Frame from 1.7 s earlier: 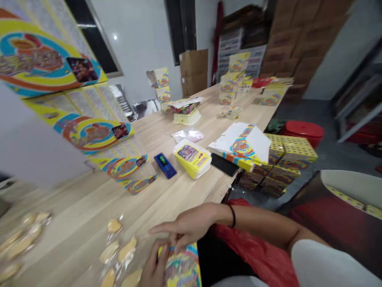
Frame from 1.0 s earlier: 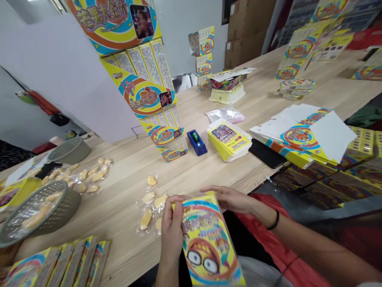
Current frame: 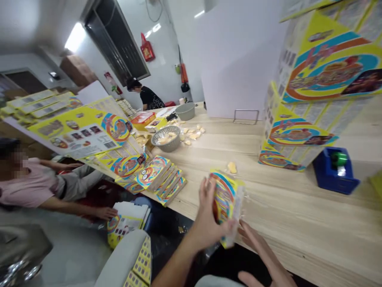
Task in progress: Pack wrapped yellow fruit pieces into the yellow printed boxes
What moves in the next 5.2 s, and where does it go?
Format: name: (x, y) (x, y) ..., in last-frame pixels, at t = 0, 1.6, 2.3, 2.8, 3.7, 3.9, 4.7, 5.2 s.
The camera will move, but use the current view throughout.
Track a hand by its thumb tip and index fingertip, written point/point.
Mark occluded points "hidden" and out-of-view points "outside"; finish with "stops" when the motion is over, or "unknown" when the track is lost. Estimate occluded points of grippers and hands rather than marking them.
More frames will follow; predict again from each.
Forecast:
yellow printed box: (226, 204) (153, 165) stops
yellow printed box: hidden hidden (295, 269) outside outside outside outside outside
left hand: (229, 214)/(210, 177) (260, 210)/(266, 201) (304, 255)/(307, 274) (280, 243)/(286, 235) (295, 266)/(287, 251) (294, 265)/(286, 256) (279, 247)/(290, 260) (287, 249)/(282, 245)

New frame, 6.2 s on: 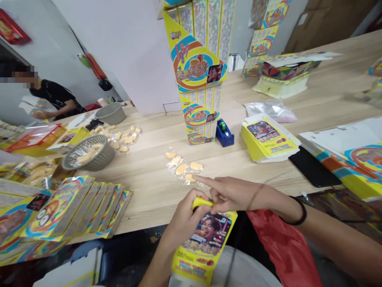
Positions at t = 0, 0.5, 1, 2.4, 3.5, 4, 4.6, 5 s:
yellow printed box: (204, 242) (214, 220) (208, 224) stops
wrapped yellow fruit piece: (181, 169) (181, 169) (181, 169) (181, 169) (181, 169) (181, 169) (195, 163) (204, 177)
wrapped yellow fruit piece: (196, 166) (196, 166) (196, 166) (222, 177) hidden (180, 190) (174, 192) (178, 192)
wrapped yellow fruit piece: (190, 178) (190, 178) (191, 174) (178, 184) (186, 175) (170, 176) hidden hidden
left hand: (208, 203)/(207, 201) (232, 278)/(230, 265) (199, 179)/(197, 169) (172, 173)/(184, 176) (181, 176)/(181, 163) (171, 173)/(164, 172) (179, 191)/(172, 187) (172, 180)/(181, 182)
right hand: (213, 212)/(192, 177) (215, 196)/(206, 185) (202, 164)/(199, 159) (210, 175)/(208, 170) unknown

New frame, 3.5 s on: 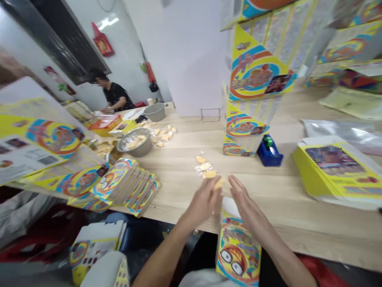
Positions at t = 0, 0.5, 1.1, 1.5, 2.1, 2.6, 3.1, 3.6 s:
wrapped yellow fruit piece: (204, 167) (204, 167) (204, 167) (204, 167) (205, 167) (208, 174) (248, 187) (264, 192)
wrapped yellow fruit piece: (209, 174) (209, 174) (227, 174) (241, 193) (253, 197) (262, 199) (261, 195) (284, 202)
wrapped yellow fruit piece: hidden (206, 196) (200, 196) (210, 199) (246, 206) (271, 211) (245, 215) (269, 222)
wrapped yellow fruit piece: (219, 184) (197, 179) hidden hidden hidden hidden hidden hidden
left hand: (214, 184)/(216, 171) (200, 177)/(193, 174) (204, 197)/(198, 190) (205, 185)/(213, 190) (222, 170)/(219, 164) (204, 164)/(216, 173) (237, 173)/(243, 172) (206, 164)/(206, 158)

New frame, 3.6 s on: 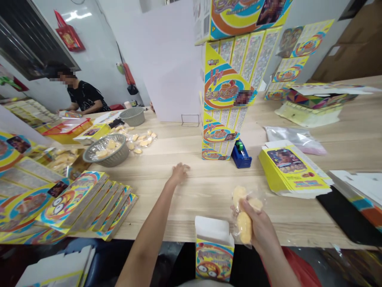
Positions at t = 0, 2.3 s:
wrapped yellow fruit piece: (182, 170) (199, 241)
wrapped yellow fruit piece: (239, 196) (243, 208)
wrapped yellow fruit piece: (255, 205) (262, 217)
wrapped yellow fruit piece: (244, 226) (251, 240)
left hand: (187, 172)/(187, 165) (198, 215)/(223, 203)
right hand: (239, 200)/(239, 198) (245, 211)/(244, 204)

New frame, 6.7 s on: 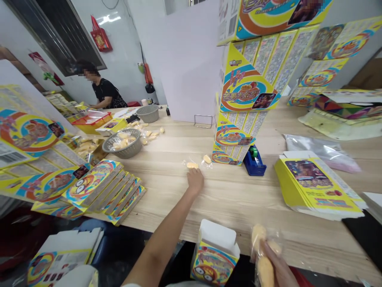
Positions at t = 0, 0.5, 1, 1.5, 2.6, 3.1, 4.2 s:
yellow printed box: (215, 257) (215, 257) (215, 257) (215, 257) (216, 268) (213, 266) (213, 263)
wrapped yellow fruit piece: (258, 236) (258, 236) (259, 238) (245, 231) (231, 241) (224, 245) hidden
wrapped yellow fruit piece: (266, 271) (266, 273) (266, 275) (254, 280) (257, 274) (253, 284) hidden
wrapped yellow fruit piece: hidden (198, 192) (201, 202) (216, 214) hidden hidden hidden
left hand: (199, 174)/(199, 172) (197, 177)/(206, 184) (202, 194)/(211, 201) (221, 207)/(225, 207) (212, 240)/(220, 230) (212, 247)/(214, 238) (206, 234)/(209, 231)
right hand: (259, 242)/(257, 242) (258, 241)/(256, 241) (260, 242)/(256, 241) (249, 240)/(244, 233) (229, 251)/(222, 244) (228, 250)/(224, 254) (220, 236)/(218, 238)

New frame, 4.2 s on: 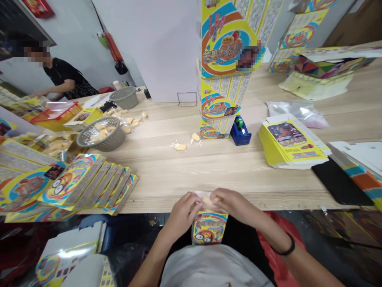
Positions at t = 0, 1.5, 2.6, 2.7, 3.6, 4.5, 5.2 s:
yellow printed box: (209, 225) (223, 250) (229, 246) (231, 246) (237, 253) (240, 256) (231, 247)
left hand: (200, 204)/(203, 201) (215, 216)/(208, 224) (212, 211)/(208, 203) (212, 210)/(208, 202) (221, 214)/(217, 210) (230, 228)/(230, 217) (222, 226)/(219, 215)
right hand: (213, 202)/(211, 204) (220, 213)/(219, 210) (238, 207)/(239, 203) (238, 203)/(234, 195) (247, 211)/(243, 212) (250, 223)/(246, 220) (250, 139)/(249, 137)

